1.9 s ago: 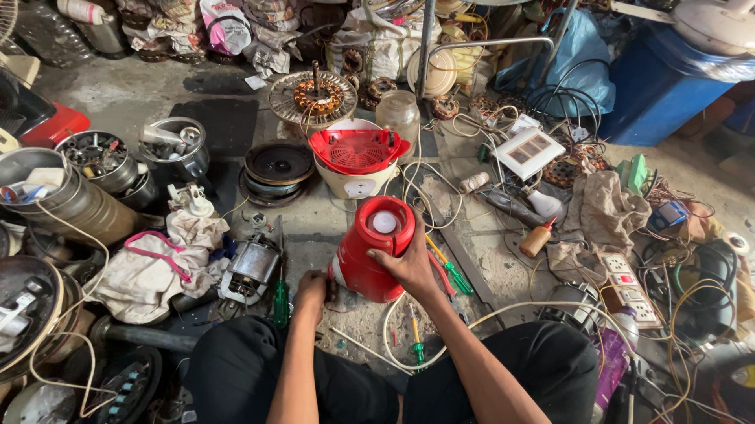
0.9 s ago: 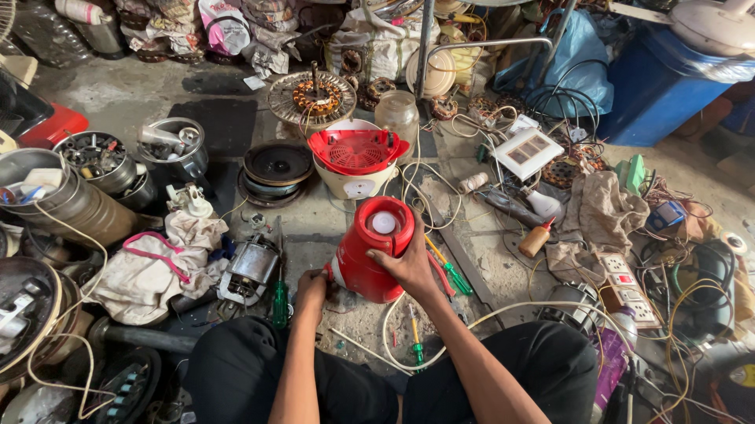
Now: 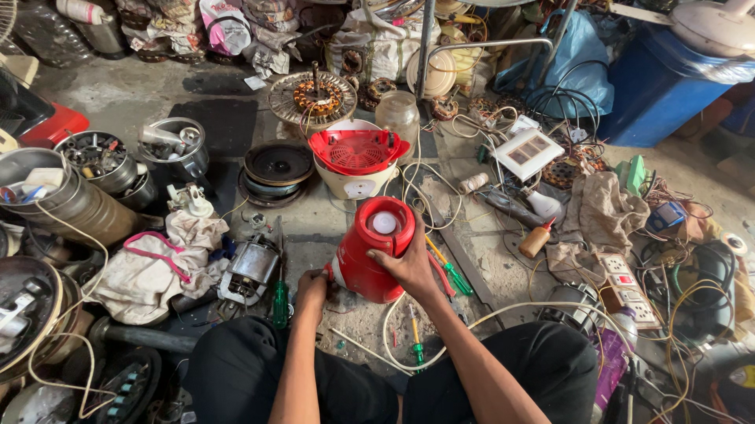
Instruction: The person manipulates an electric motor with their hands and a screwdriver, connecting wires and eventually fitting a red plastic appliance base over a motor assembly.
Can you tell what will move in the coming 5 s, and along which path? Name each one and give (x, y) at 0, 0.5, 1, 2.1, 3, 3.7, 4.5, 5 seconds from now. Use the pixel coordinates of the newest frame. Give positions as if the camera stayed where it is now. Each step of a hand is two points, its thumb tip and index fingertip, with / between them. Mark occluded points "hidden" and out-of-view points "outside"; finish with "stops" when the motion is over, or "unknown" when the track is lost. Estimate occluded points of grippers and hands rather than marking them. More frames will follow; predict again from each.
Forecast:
left hand: (324, 270)/(328, 272) (324, 271)/(329, 272) (324, 272)/(329, 272) (320, 274)/(329, 272) (342, 205)/(366, 211) (321, 273)/(322, 271) (326, 277)/(330, 276) (326, 279)/(325, 266)
right hand: (368, 254)/(409, 206) (368, 254)/(408, 205) (368, 255)/(410, 206) (380, 252)/(408, 213) (434, 232)/(419, 225) (429, 284)/(429, 279) (388, 307)/(415, 267) (386, 307)/(414, 266)

